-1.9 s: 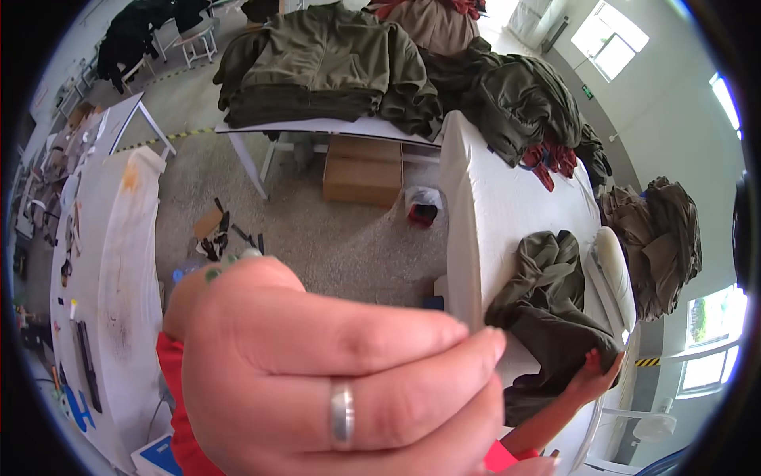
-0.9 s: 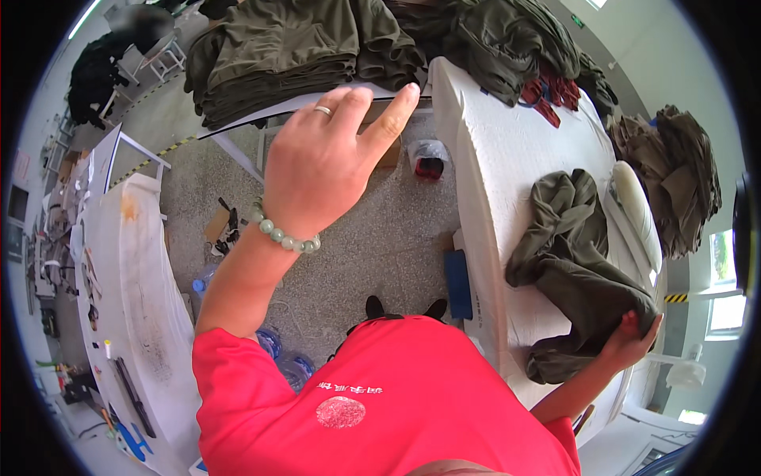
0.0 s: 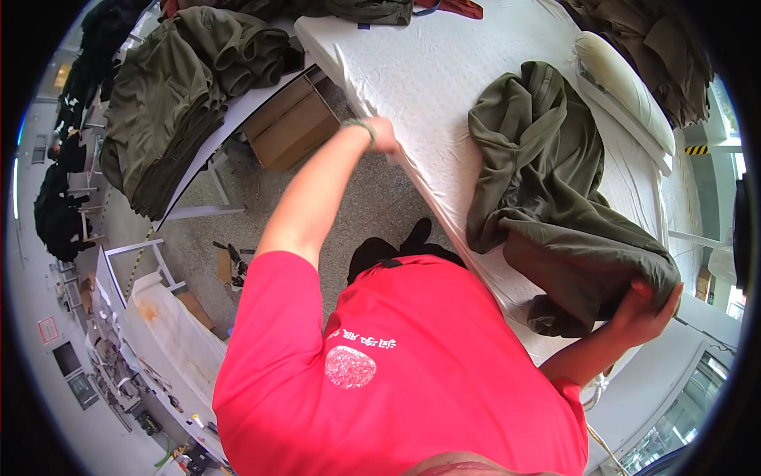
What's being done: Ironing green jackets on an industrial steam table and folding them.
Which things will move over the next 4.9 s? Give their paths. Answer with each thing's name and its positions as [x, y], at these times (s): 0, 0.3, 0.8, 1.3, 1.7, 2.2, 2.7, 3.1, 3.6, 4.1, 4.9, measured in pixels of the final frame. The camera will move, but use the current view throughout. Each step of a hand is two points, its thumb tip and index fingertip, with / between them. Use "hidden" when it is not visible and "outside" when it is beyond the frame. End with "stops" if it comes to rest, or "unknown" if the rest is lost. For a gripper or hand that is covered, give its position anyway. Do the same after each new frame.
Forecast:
olive green fleece jacket: [553, 214] [557, 199] outside [65, 172] [84, 191] [44, 157] [128, 98] [159, 94] [145, 79] [154, 90] [185, 63]
left hand: [392, 149]/[388, 144] [403, 103]/[399, 90] [366, 132]/[366, 120] [99, 242]/[94, 240] [87, 299]/[85, 302] [31, 273]/[31, 276] [70, 102]/[67, 106] [153, 54]/[155, 57] [134, 29]/[136, 30] [134, 82]/[133, 86] [145, 105]/[140, 102]
right hand: [677, 294]/[673, 270] [677, 273]/[674, 254] unknown

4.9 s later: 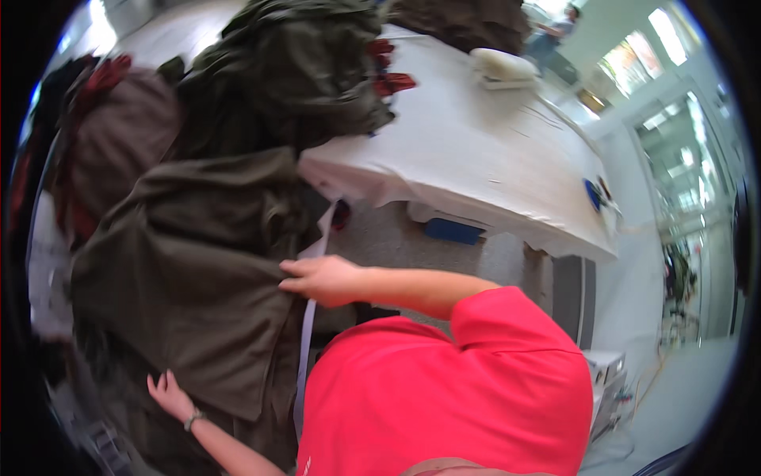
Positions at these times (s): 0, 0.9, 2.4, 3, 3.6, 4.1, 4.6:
olive green fleece jacket: [196, 280] [210, 381] [195, 353] [181, 357] [181, 319] stops
left hand: [164, 370]/[149, 372] [276, 469]/[278, 470] [309, 472]/outside [209, 443]/[196, 435] [105, 327]/[97, 321] [84, 315]/[81, 311] [106, 291]/[94, 279]
right hand: [309, 294]/[282, 281] [145, 398]/[124, 382] [292, 362]/[278, 373] [276, 403]/[250, 399] [273, 408]/[243, 402] [270, 408]/[239, 402] [254, 398]/[224, 378]

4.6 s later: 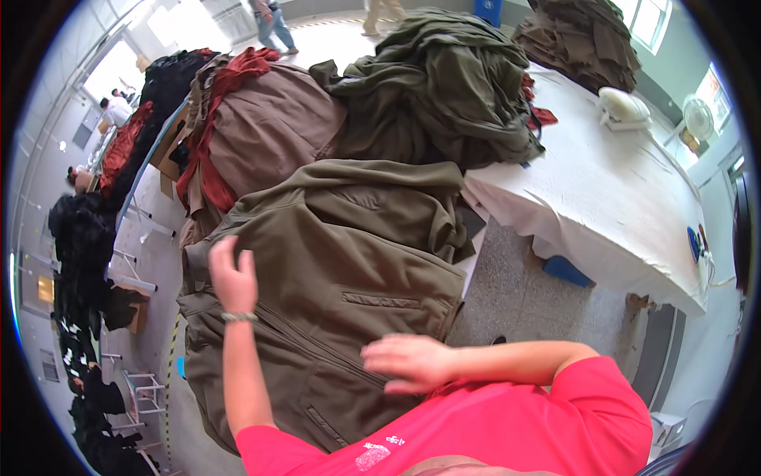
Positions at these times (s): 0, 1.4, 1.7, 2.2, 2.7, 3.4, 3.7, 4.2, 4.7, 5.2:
olive green fleece jacket: [458, 71] [458, 71] [458, 71] [458, 71] [458, 71] [458, 71] [458, 71] [458, 71] [471, 47] [595, 47]
left hand: [245, 254]/[234, 240] [576, 309]/[574, 307] [558, 312]/[555, 309] [575, 306]/[571, 302] [572, 306]/[568, 301] [647, 322]/[643, 294] [626, 288]/[620, 259] [629, 243]/[623, 204] [507, 41]/[506, 28] [668, 105]/[671, 99]
right hand: [391, 388]/[369, 363] [695, 347]/[694, 345] [702, 334]/[699, 334] [704, 321]/[699, 325] [699, 300]/[692, 307] [605, 297]/[592, 289] [624, 270]/[603, 267] [610, 201]/[584, 206] [612, 230]/[604, 233] [601, 238]/[595, 240]

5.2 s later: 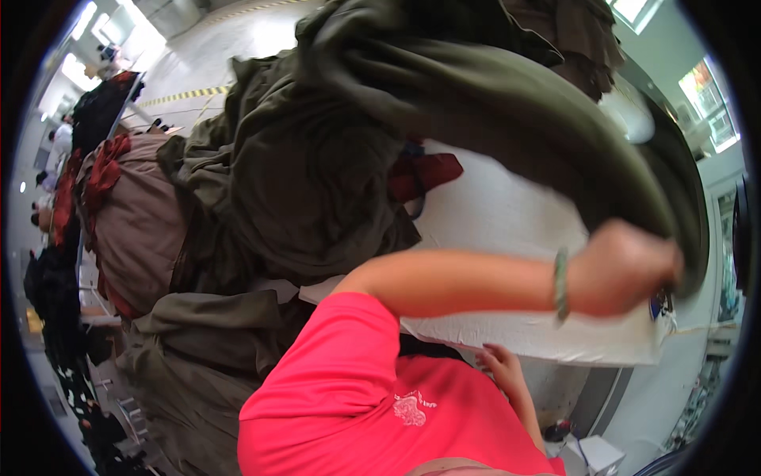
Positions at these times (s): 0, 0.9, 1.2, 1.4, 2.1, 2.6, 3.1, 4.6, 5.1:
olive green fleece jacket: [511, 101] [519, 228] [546, 274] [630, 291] [586, 315] [593, 330] [598, 299] [562, 270] [552, 262]
left hand: [658, 278]/[669, 279] [541, 306]/[542, 293] [604, 344]/[604, 331] [592, 365]/[587, 346] [592, 300]/[587, 287] [601, 275]/[592, 277] [580, 198]/[586, 182] [616, 225]/[606, 225] [584, 332]/[586, 322]
right hand: [486, 354]/[483, 347] [566, 278]/[551, 277] [627, 244]/[618, 240] [713, 311]/[717, 293] [656, 347]/[654, 337] [661, 394]/[666, 379] [686, 346]/[683, 331] [639, 336]/[634, 330] [614, 318]/[612, 312]

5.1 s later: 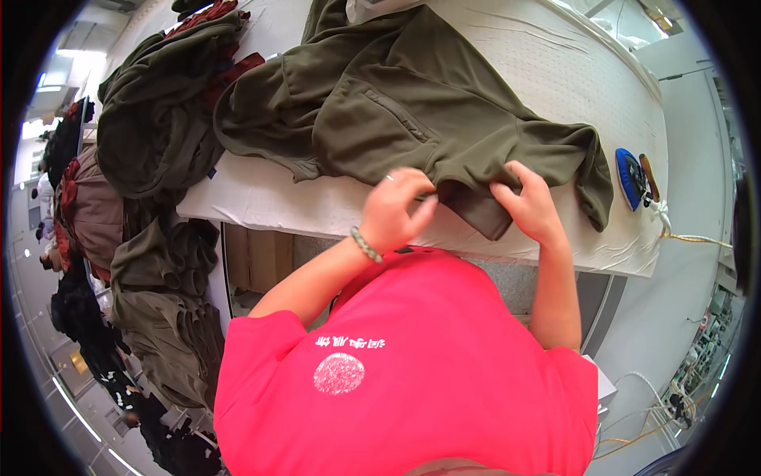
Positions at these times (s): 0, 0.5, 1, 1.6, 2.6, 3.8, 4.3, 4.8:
olive green fleece jacket: [404, 119] [430, 132] [420, 131] [414, 110] [184, 154] hidden [670, 197] [611, 223]
white padded pressing arm: [380, 6] [380, 6] [380, 6] [380, 6] outside outside stops
left hand: [431, 206]/[431, 190] [415, 150]/[417, 138] [426, 137]/[422, 132] [404, 129]/[381, 91] [253, 242]/[243, 219] unknown
right hand: [497, 185]/[496, 175] [489, 239]/[494, 231] [519, 223]/[518, 211] [651, 244]/[646, 188] outside [539, 212]/[567, 154] [674, 147]/[662, 137] [693, 242]/[702, 231]

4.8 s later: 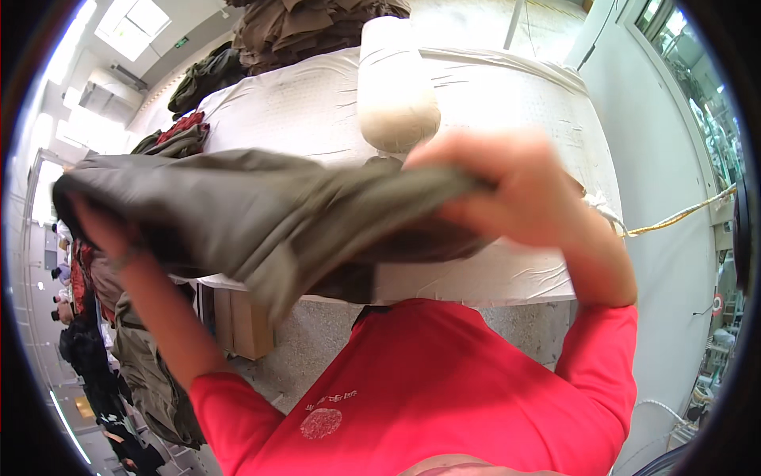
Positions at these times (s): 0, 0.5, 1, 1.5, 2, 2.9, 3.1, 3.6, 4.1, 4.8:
olive green fleece jacket: [297, 220] [380, 138] [358, 152] [358, 157] [373, 155] [355, 158] [362, 157] [358, 161] stops
blue steam iron: [546, 182] [546, 182] [546, 182] [546, 182] [546, 182] [546, 182] [546, 182] [546, 182] [543, 184] [486, 141]
left hand: [84, 197]/[89, 182] [323, 45]/[307, 41] [374, 148]/[355, 138] [387, 130]/[370, 108] [386, 72]/[374, 62] [392, 117]/[390, 96] [373, 162]/[364, 141] [354, 126]/[355, 134] [428, 127]/[425, 109] [335, 171]/[332, 162]
right hand: [440, 190]/[411, 165] [490, 73]/[495, 80] [442, 116]/[444, 124] [426, 120]/[444, 104] [408, 56]/[416, 49] [402, 117]/[413, 91] [422, 172]/[437, 146] [397, 149]/[416, 115] [553, 185]/[568, 167] [499, 135]/[505, 143]

